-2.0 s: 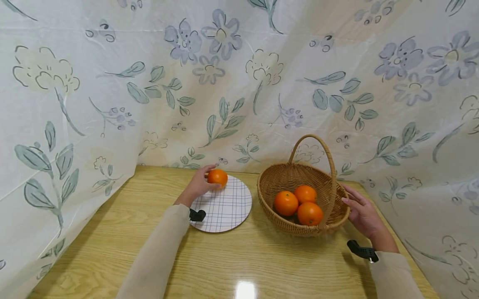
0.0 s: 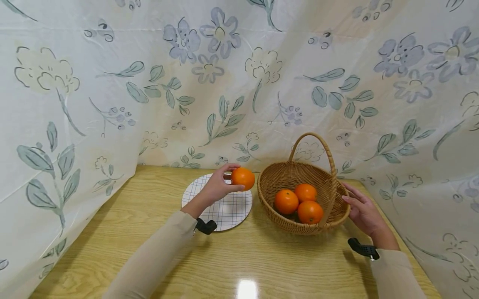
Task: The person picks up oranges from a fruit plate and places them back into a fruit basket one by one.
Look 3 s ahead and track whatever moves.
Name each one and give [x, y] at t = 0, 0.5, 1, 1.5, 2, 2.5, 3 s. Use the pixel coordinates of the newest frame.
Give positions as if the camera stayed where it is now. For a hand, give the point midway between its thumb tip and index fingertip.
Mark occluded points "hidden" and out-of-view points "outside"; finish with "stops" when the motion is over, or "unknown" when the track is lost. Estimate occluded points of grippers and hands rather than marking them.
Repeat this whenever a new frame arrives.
orange: [242, 179] [253, 171] [269, 165] [286, 158] [292, 166] [291, 172] [288, 179]
left hand: [244, 177] [256, 169] [271, 161] [287, 155] [293, 162] [294, 170] [292, 176]

